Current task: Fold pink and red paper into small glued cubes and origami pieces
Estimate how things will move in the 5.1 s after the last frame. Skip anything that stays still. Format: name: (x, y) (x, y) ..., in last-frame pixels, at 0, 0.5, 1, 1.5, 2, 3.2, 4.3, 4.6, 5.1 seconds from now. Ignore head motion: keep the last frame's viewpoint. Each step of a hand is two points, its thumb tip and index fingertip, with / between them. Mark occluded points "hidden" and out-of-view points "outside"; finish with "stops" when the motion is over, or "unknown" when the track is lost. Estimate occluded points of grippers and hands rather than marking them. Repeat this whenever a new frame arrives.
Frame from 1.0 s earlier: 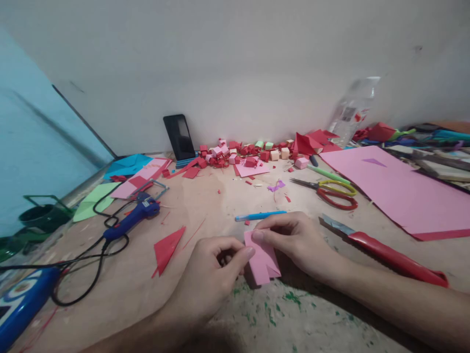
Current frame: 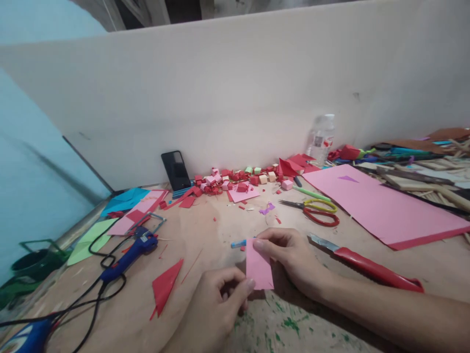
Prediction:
small folded pink paper: (259, 264) (250, 263) (244, 272) (246, 254) (249, 262) (250, 263) (243, 262) (244, 259) (243, 250)
left hand: (256, 281)/(249, 308) (257, 280)/(237, 265) (244, 274)/(242, 271) (239, 258)/(233, 258) (247, 266)/(235, 258) (237, 257)/(242, 259) (232, 255)/(231, 249) (230, 251)/(233, 249) (233, 259)/(235, 266)
right hand: (251, 243)/(256, 253) (243, 254)/(257, 271) (240, 264)/(249, 286) (247, 242)/(253, 254) (245, 254)/(247, 252) (247, 262)/(234, 259) (242, 252)/(236, 248) (244, 246)/(242, 261) (245, 239)/(244, 258)

